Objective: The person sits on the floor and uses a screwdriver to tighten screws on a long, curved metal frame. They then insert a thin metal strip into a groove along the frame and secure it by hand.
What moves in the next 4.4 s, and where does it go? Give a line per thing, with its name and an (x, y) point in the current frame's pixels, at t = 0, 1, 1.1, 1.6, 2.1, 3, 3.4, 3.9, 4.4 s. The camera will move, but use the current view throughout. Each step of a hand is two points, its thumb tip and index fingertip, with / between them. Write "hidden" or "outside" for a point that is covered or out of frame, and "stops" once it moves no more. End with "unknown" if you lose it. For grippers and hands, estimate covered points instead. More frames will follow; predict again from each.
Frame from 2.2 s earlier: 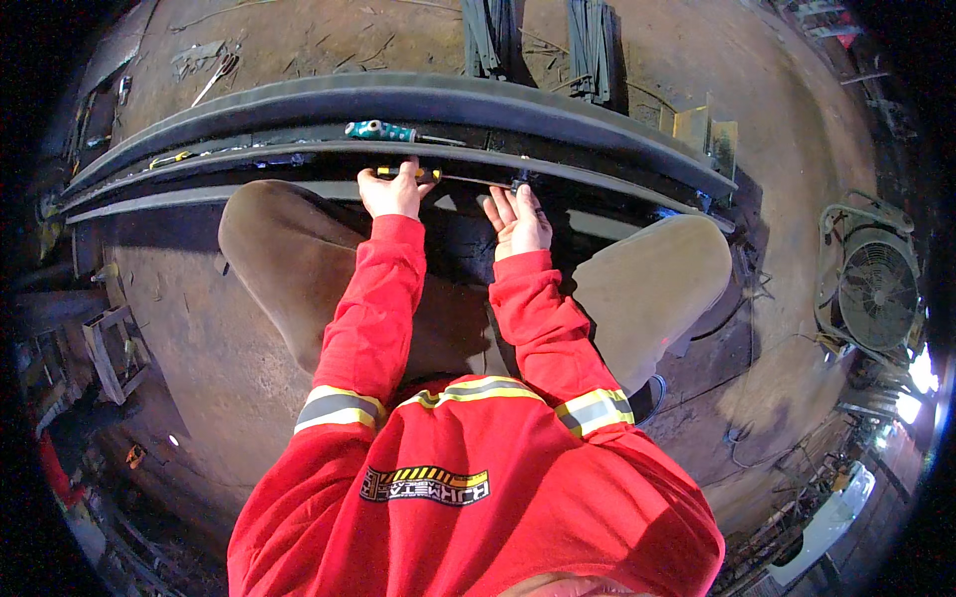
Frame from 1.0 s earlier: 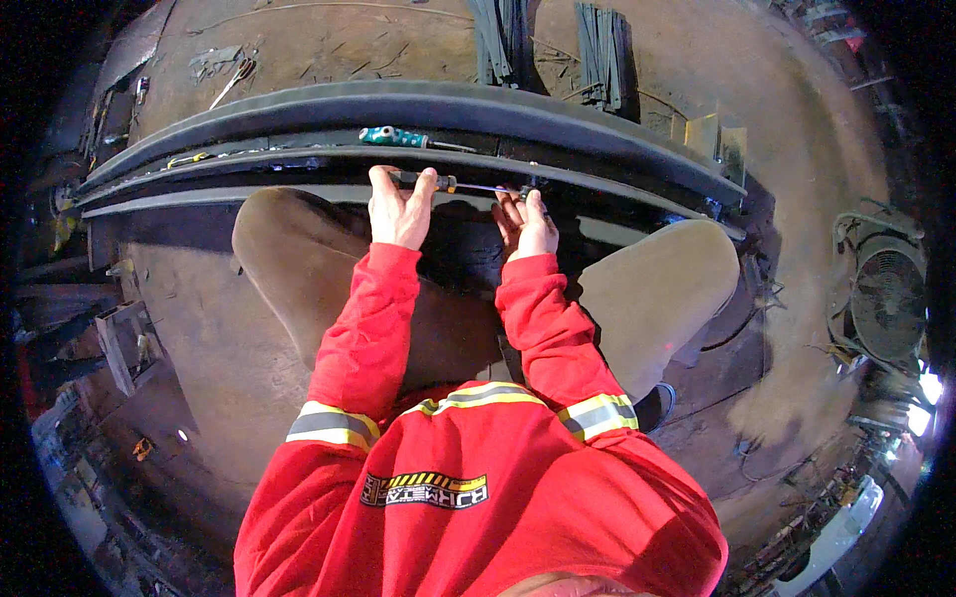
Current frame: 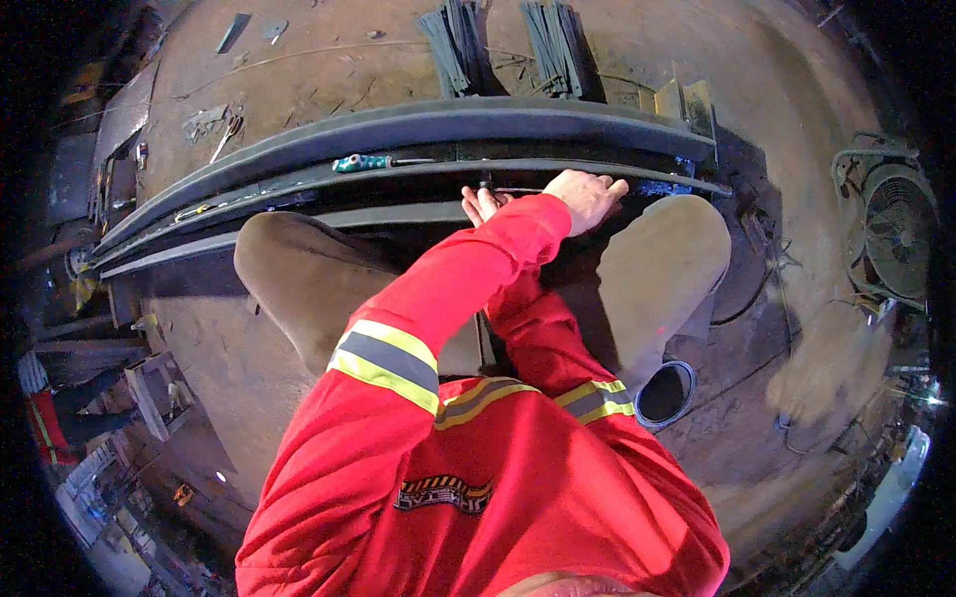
yellow and black screwdriver: (550, 191) (409, 194) (415, 195) (416, 196) (415, 199) (418, 199) (420, 199) (412, 202) (432, 207)
left hand: (614, 206)/(616, 191) (381, 184)/(365, 185) (388, 183)/(371, 184) (391, 186)/(376, 185) (388, 184)/(377, 188) (389, 185)/(384, 190) (403, 196)/(395, 203) (397, 192)/(365, 210) (423, 226)/(430, 190)
right hand: (481, 191)/(486, 189) (500, 188)/(498, 187) stops

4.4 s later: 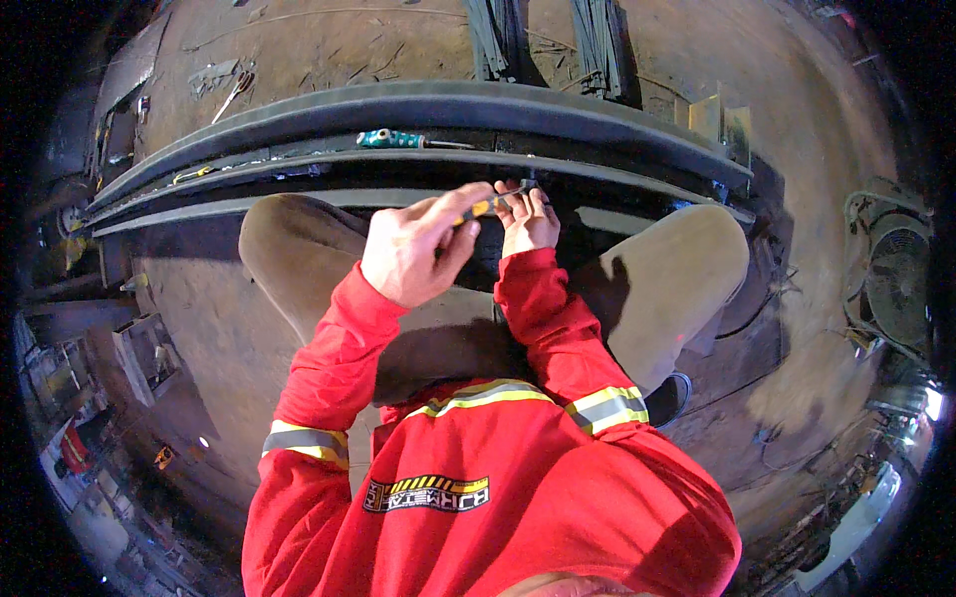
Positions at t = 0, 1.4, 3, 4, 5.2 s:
yellow and black screwdriver: (484, 207) (591, 198) (536, 163) (571, 181) (635, 216)
left hand: (471, 226)/(485, 189) (671, 221)/(663, 213) (543, 141)/(554, 128) (543, 175)/(563, 151) (618, 225)/(637, 207)
right hand: (535, 186)/(530, 183) (516, 166)/(518, 173) (692, 233)/(701, 239) (694, 214)/(690, 218) (696, 210)/(694, 210)

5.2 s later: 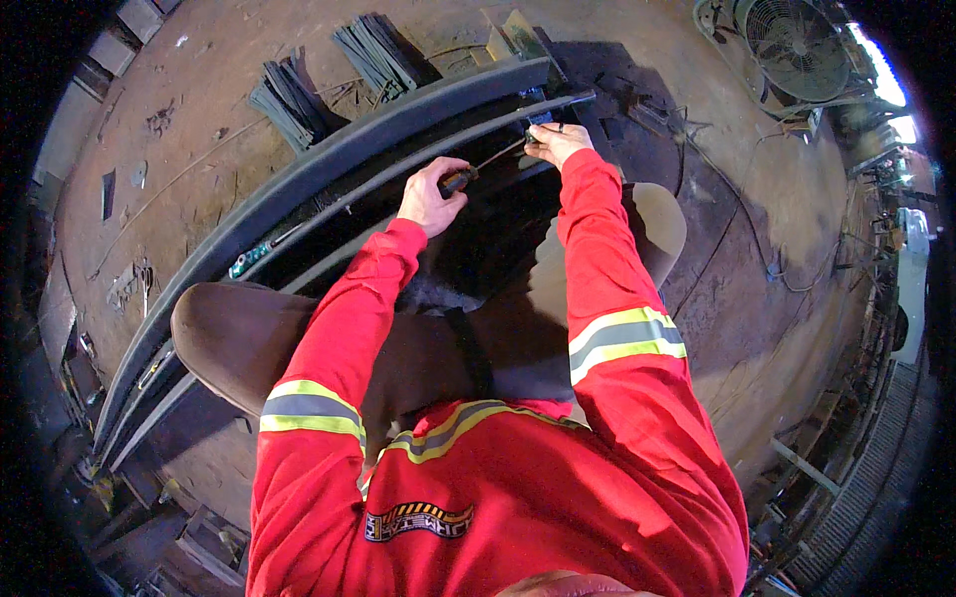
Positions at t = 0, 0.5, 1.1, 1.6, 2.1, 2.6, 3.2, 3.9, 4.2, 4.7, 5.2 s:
yellow and black screwdriver: (469, 175) (471, 175) (472, 168) (473, 166) (522, 142) (601, 101) (619, 86) (469, 187) (468, 180) stops
left hand: (460, 194)/(465, 167) (459, 194)/(466, 168) (457, 186)/(468, 172) (462, 180)/(459, 169) (532, 150)/(531, 129) (609, 118)/(602, 97) (659, 88)/(648, 62) (464, 200)/(460, 178) (464, 193)/(457, 176) (463, 193)/(458, 175) (456, 193)/(453, 176)
right hand: (531, 127)/(532, 128) (530, 127)/(532, 128) (529, 128)/(531, 127) (528, 129)/(532, 127) (513, 142)/(524, 135) (499, 136)/(500, 134) (507, 135)/(506, 135) (524, 132)/(523, 137) (527, 132)/(525, 137) (526, 130)/(524, 135) (520, 133)/(514, 136)

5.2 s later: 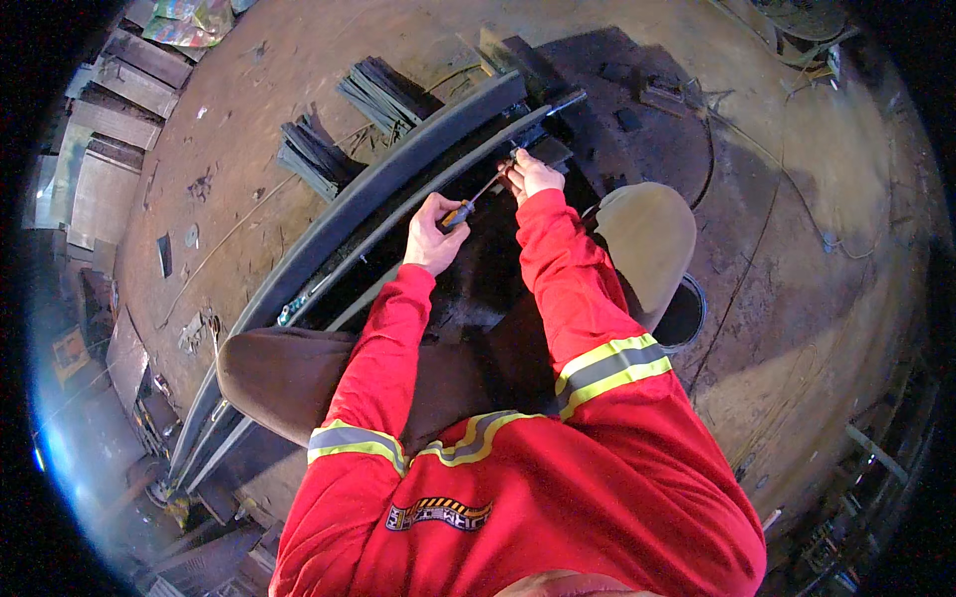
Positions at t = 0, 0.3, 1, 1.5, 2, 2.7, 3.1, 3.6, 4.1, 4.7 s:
yellow and black screwdriver: (465, 209) (468, 200) (573, 110) (582, 72) (591, 29) (464, 207) (464, 206) (473, 197) (584, 94) hidden
left hand: (463, 224)/(456, 209) (468, 214)/(462, 196) (584, 129)/(592, 93) (576, 125)/(577, 109) (569, 1)/outside (470, 211)/(462, 199) (470, 209)/(462, 197) (468, 211)/(463, 180) (600, 110)/(600, 84) (646, 83)/(639, 59)
right hand: (519, 150)/(516, 153) (518, 148)/(516, 152) (514, 150)/(515, 149) (498, 163)/(491, 156) (501, 157)/(504, 155) (529, 146)/(528, 152) (524, 147)/(526, 152) (523, 149)/(524, 154) (517, 161)/(515, 156) (502, 154)/(498, 148)

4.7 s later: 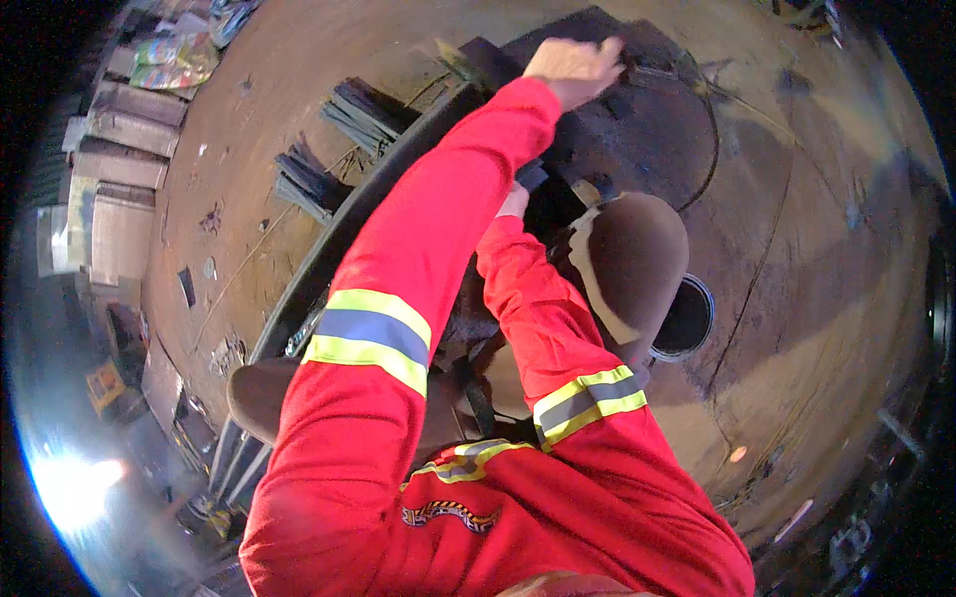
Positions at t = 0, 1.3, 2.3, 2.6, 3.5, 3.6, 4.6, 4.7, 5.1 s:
yellow and black screwdriver: hidden (453, 229) (450, 219) (544, 109) (553, 12) (429, 50) (447, 226) stops
left hand: (622, 71)/(611, 44) (458, 237)/(455, 216) (462, 226)/(462, 198) (567, 129)/(560, 99) (534, 1)/outside (413, 90)/(412, 61) (451, 233)/(444, 222) stops
right hand: (486, 165)/(482, 159) (506, 159)/(506, 161) (500, 166)/(501, 163) (484, 174)/(488, 167) (496, 161)/(499, 166) (502, 162)/(503, 165) stops

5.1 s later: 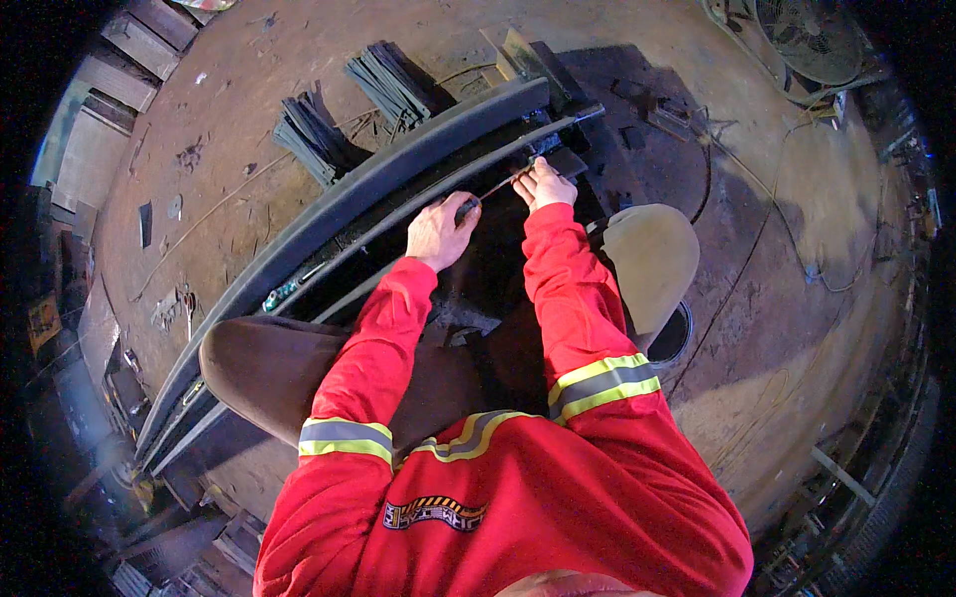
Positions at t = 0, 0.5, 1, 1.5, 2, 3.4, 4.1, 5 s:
yellow and black screwdriver: (472, 204) (481, 195) (515, 172) (599, 115) (636, 100) (322, 265) (341, 257) (340, 222)
long thin metal strip: (312, 278) (312, 278) (312, 278) (312, 278) (312, 278) (300, 294) (313, 285) (303, 294)
left hand: (476, 210)/(469, 198) (478, 205)/(474, 188) (530, 180)/(526, 155) (606, 121)/(587, 105) (654, 107)/(626, 94) (364, 261)/(354, 247) (378, 257)/(381, 223) (380, 218)/(372, 203)
right hand: (538, 157)/(535, 162) (538, 154)/(540, 156) (517, 166)/(519, 160) (507, 165)/(512, 162) (510, 164)/(513, 164) (555, 152)/(538, 130) (484, 188)/(471, 171) (475, 185)/(464, 166)

